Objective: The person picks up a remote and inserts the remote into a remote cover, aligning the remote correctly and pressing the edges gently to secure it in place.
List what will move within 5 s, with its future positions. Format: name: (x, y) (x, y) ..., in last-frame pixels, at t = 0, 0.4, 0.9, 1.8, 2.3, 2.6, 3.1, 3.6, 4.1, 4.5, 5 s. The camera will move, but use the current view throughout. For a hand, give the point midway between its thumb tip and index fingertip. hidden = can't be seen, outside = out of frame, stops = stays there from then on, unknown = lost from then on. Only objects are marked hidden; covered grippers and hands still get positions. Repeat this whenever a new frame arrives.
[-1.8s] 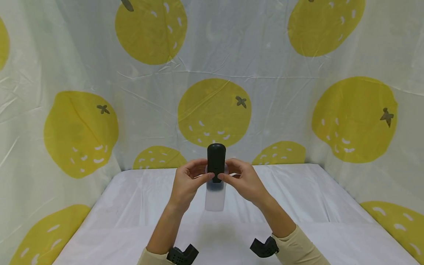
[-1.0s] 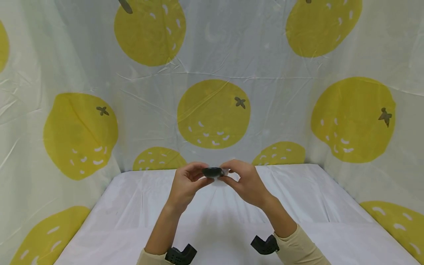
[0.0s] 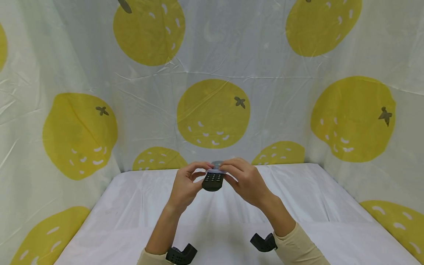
translucent remote cover: (217, 167) (217, 165) (217, 165) (218, 161) (217, 159) (217, 158) (215, 155) (213, 154) (214, 152) (213, 149) (214, 149)
left hand: (217, 175) (209, 166) (211, 171) (216, 177) (215, 176) (215, 175) (213, 172) (212, 171) stops
right hand: (225, 174) (226, 174) (225, 175) (224, 176) (224, 176) (224, 175) (224, 173) (227, 165) (229, 162) (223, 167) (224, 167)

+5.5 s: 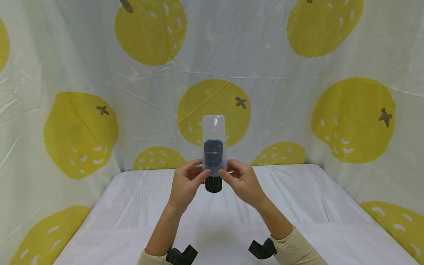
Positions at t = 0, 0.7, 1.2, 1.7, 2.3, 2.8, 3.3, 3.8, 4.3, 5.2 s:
black remote control: (213, 166) (212, 162) (212, 162) (212, 162) (206, 168) (202, 172) (203, 171) (203, 170) (209, 164) (218, 155)
translucent remote cover: (214, 145) (211, 142) (212, 143) (212, 143) (202, 150) (200, 154) (201, 154) (201, 154) (208, 147) (217, 139)
left hand: (214, 167) (210, 163) (209, 164) (210, 164) (197, 157) (198, 158) (199, 158) (200, 158) (205, 163) (219, 175)
right hand: (221, 171) (219, 176) (218, 176) (218, 176) (213, 182) (210, 185) (211, 185) (211, 184) (215, 179) (223, 171)

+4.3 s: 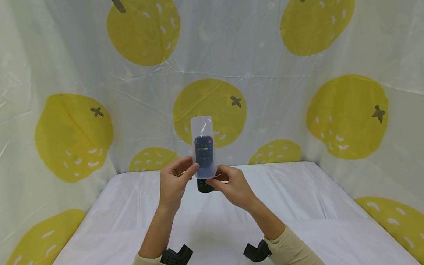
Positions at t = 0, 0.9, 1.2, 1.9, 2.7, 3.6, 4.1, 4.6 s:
black remote control: (205, 164) (214, 155) (215, 158) (222, 162) (220, 162) (217, 160) (212, 153) (211, 154)
translucent remote cover: (203, 147) (213, 138) (213, 141) (221, 144) (221, 146) (218, 143) (211, 138) (212, 139)
left hand: (201, 163) (215, 175) (218, 177) (223, 183) (223, 182) (221, 178) (215, 175) (212, 172)
right hand: (211, 179) (219, 171) (221, 170) (235, 156) (233, 162) (232, 163) (222, 169) (218, 173)

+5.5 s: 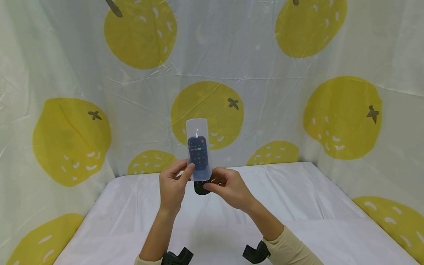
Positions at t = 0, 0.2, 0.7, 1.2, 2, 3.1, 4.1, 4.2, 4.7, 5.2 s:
black remote control: (199, 166) (200, 165) (200, 163) (201, 163) (211, 153) (212, 162) (208, 157) (207, 155) (206, 158) (196, 167)
translucent remote cover: (199, 149) (199, 149) (199, 149) (200, 149) (212, 139) (212, 148) (207, 146) (207, 143) (207, 146) (196, 155)
left hand: (198, 163) (199, 164) (200, 165) (200, 165) (212, 173) (214, 184) (211, 180) (209, 179) (202, 174) (191, 166)
right hand: (208, 182) (208, 181) (208, 180) (208, 179) (217, 170) (227, 164) (220, 168) (216, 171) (210, 178) (202, 186)

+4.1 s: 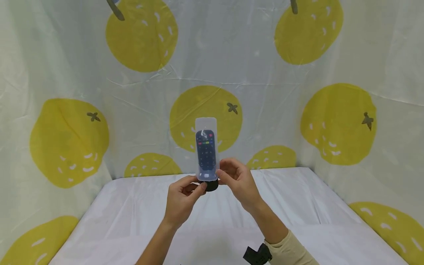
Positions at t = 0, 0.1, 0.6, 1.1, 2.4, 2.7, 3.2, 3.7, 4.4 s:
black remote control: (207, 160) (206, 158) (205, 161) (195, 170) (198, 167) (205, 162) (207, 159) (205, 161) (210, 163)
translucent remote cover: (207, 149) (207, 147) (207, 149) (196, 158) (199, 159) (205, 155) (207, 152) (206, 154) (210, 156)
left hand: (210, 183) (208, 182) (202, 177) (190, 169) (197, 176) (200, 179) (204, 183) (205, 184) (209, 186)
right hand: (219, 171) (216, 174) (210, 181) (201, 189) (202, 185) (208, 182) (209, 179) (209, 179) (223, 169)

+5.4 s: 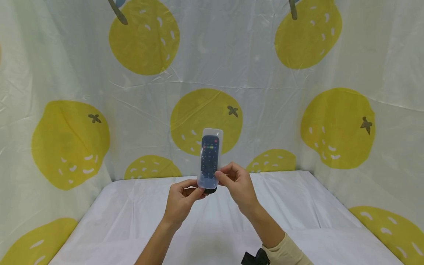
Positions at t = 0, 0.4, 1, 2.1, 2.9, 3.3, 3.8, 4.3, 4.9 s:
black remote control: (209, 164) (204, 160) (204, 161) (196, 165) (204, 157) (204, 158) (205, 159) (210, 160) (209, 161)
translucent remote cover: (210, 158) (204, 153) (205, 155) (196, 159) (205, 153) (205, 153) (205, 154) (211, 157) (211, 158)
left hand: (209, 187) (205, 183) (199, 180) (194, 174) (200, 179) (205, 183) (206, 184) stops
right hand: (221, 175) (211, 181) (210, 182) (203, 187) (208, 180) (209, 180) (219, 173) (222, 173) (220, 176)

